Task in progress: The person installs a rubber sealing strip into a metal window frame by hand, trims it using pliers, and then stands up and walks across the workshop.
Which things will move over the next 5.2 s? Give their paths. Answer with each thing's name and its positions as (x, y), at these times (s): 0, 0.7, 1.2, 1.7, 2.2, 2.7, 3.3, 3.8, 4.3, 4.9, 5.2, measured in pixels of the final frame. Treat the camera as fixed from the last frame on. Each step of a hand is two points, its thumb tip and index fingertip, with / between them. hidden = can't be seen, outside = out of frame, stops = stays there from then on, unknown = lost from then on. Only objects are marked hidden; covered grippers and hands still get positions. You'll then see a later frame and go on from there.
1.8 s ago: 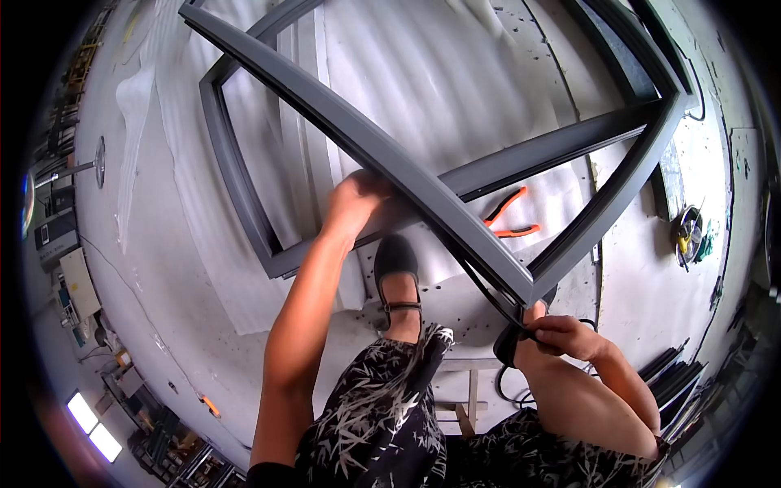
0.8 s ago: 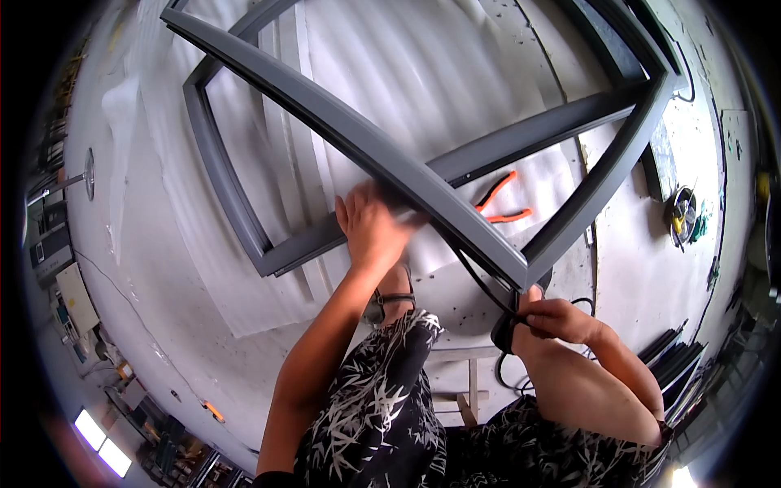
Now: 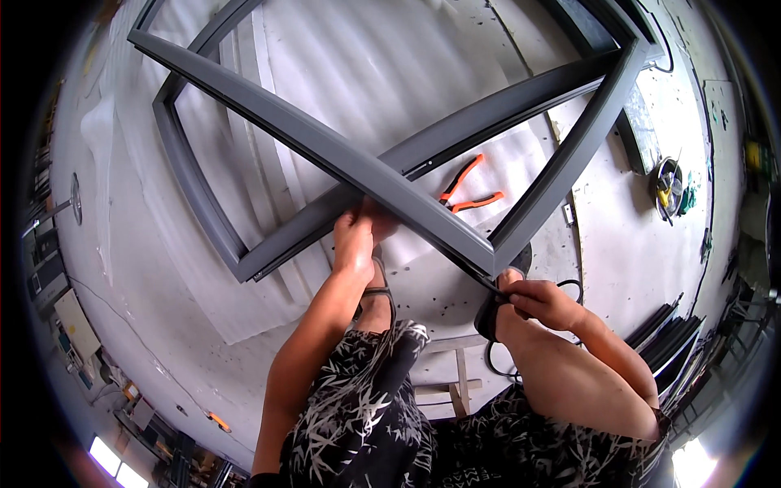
grey metal window frame: (487, 254) (487, 254) (487, 254) (487, 254) (487, 254) (483, 257) (488, 260) (410, 298) (373, 212) stops
black rubber sealing strip: (488, 285) (481, 287) (484, 287) (485, 286) (485, 287) (504, 277) (538, 245) (538, 245) (538, 245) (396, 310) (394, 305)
left hand: (370, 196)/(381, 203) (397, 229)/(402, 221) (424, 245)/(431, 237) (439, 255)/(444, 243) (455, 266)/(458, 255) (444, 257)/(450, 251) (316, 170)/(282, 156) (334, 150)/(284, 128) (323, 217)/(332, 218) (351, 254)/(361, 258) (357, 248)/(365, 254)
right hand: (514, 299)/(506, 297) (504, 299)/(497, 299) (507, 301)/(500, 296) (509, 303)/(502, 297) (504, 303)/(498, 292) (522, 286)/(520, 274) (532, 147)/(559, 155) (510, 234)/(528, 246) (510, 157)/(529, 173) (496, 224)/(488, 209) (489, 204)/(476, 186)

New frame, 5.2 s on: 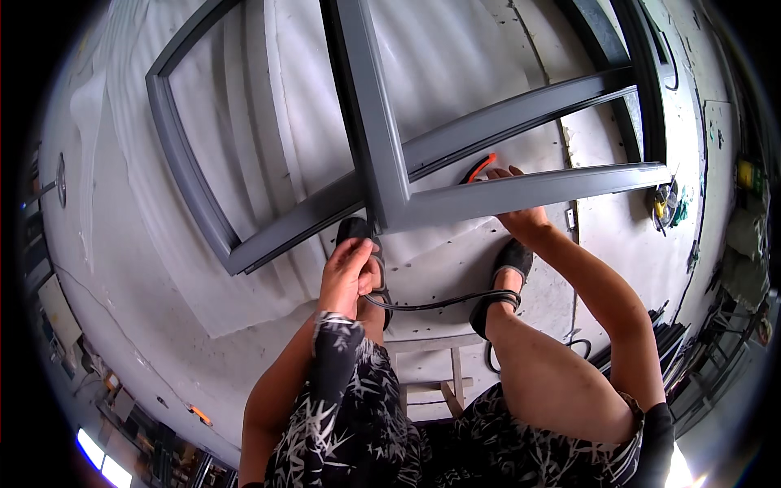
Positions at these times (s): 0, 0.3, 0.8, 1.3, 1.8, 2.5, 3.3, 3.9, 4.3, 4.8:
black rubber sealing strip: (409, 307) (406, 306) (397, 306) (392, 304) (390, 295) (408, 287) (411, 273) (412, 258) (410, 251) (407, 274)
orange-handled pliers: (481, 171) (477, 174) (437, 270) (419, 259) (415, 258) (469, 249) (481, 246) stops
left hand: (367, 244)/(374, 251) (369, 245)/(375, 254) (363, 248)/(368, 254) (365, 252)/(369, 253) (366, 252)/(371, 249) (375, 252)/(377, 250) (369, 222)/(373, 216) (367, 210)/(369, 214) (364, 211)/(368, 209) (365, 228)/(375, 226)
right hand: (496, 204)/(484, 185) (482, 194)/(468, 177) (458, 291)/(443, 265) (447, 279)/(432, 254) (442, 276)/(422, 247) (481, 268)/(478, 240) (444, 189)/(458, 182) (437, 194)/(464, 196) stops

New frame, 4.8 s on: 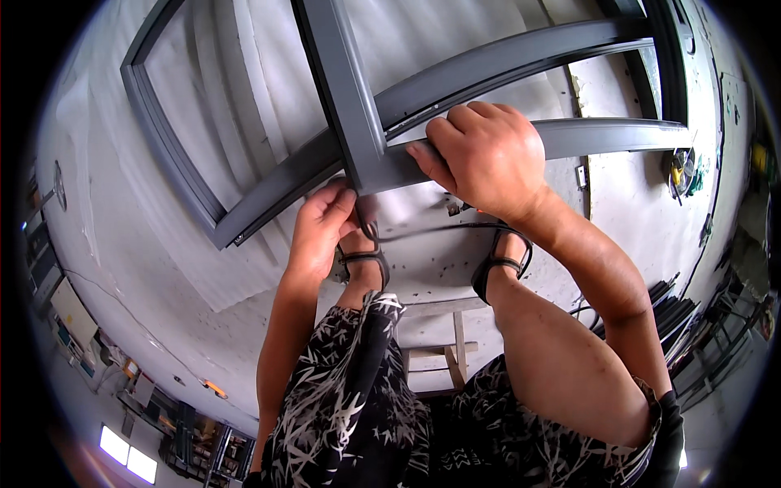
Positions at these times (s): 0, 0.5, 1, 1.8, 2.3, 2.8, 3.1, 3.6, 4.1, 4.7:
black rubber sealing strip: (393, 237) (384, 260) (398, 209) (399, 190) (400, 187) (401, 186) (399, 188) (399, 187) (400, 194) (393, 194)
left hand: (349, 186)/(361, 184) (339, 187)/(353, 189) (351, 195)/(365, 190) (355, 186)/(365, 183) (361, 191)/(368, 185) (362, 190)/(370, 184) (367, 191)/(373, 187) (365, 196)/(371, 189) (365, 199)/(374, 192) (356, 189)/(367, 191)
right hand: (418, 145)/(454, 145) (438, 273)/(426, 260) (429, 225)/(430, 210) (452, 196)/(427, 179) (449, 200)/(423, 177) (446, 200)/(421, 175) (450, 201)/(424, 176) (449, 199)/(424, 175) (440, 198)/(430, 186) (448, 210)/(426, 194)

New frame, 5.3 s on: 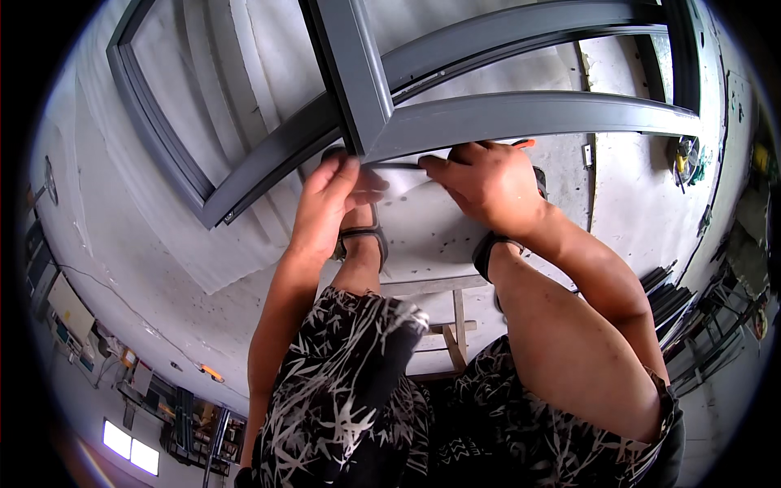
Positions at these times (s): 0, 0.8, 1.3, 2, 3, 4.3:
right hand: (452, 176)/(431, 162) (459, 186)/(436, 166) (462, 176)/(429, 151) (459, 168)/(425, 153) (455, 174)/(422, 152) (449, 164)/(427, 145)

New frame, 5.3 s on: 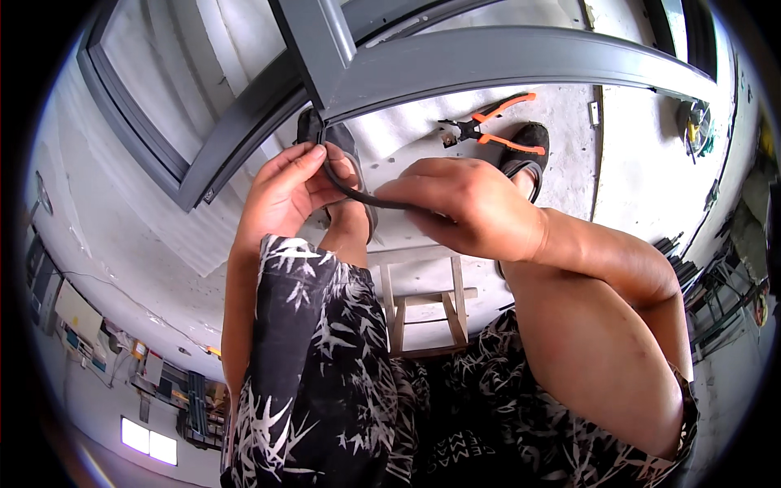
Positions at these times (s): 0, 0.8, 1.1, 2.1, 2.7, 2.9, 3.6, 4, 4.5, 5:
black rubber sealing strip: (360, 196) (375, 167) (372, 171) (352, 203) (343, 187) (375, 236) (368, 217) stops
orange-handled pliers: (488, 126) (488, 126) (488, 126) (471, 121) (482, 123) (482, 121) (482, 121) (472, 128) (402, 166) (394, 168)
left hand: (318, 147)/(335, 156) (319, 143)/(337, 143) (343, 139)/(352, 137) (309, 141)/(322, 140) (318, 127)/(331, 125) (322, 126)/(340, 120) (326, 159)/(341, 152) (323, 164)/(344, 162) stops
right hand: (420, 219)/(385, 195) (445, 181)/(426, 161) (440, 190)/(421, 167) (482, 135)/(470, 114) (481, 144)/(466, 121) (431, 195)/(426, 141) (461, 156)/(443, 135) (494, 131)/(481, 110) (426, 203)/(406, 168) (414, 201)/(393, 171)

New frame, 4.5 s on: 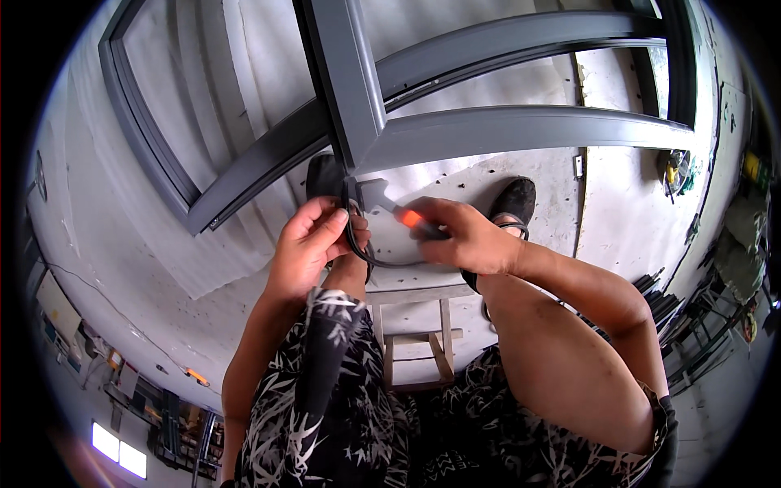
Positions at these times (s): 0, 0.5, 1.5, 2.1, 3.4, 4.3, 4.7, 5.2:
black rubber sealing strip: (371, 260) (374, 264) (373, 256) (373, 267) (377, 277) (378, 268) stops

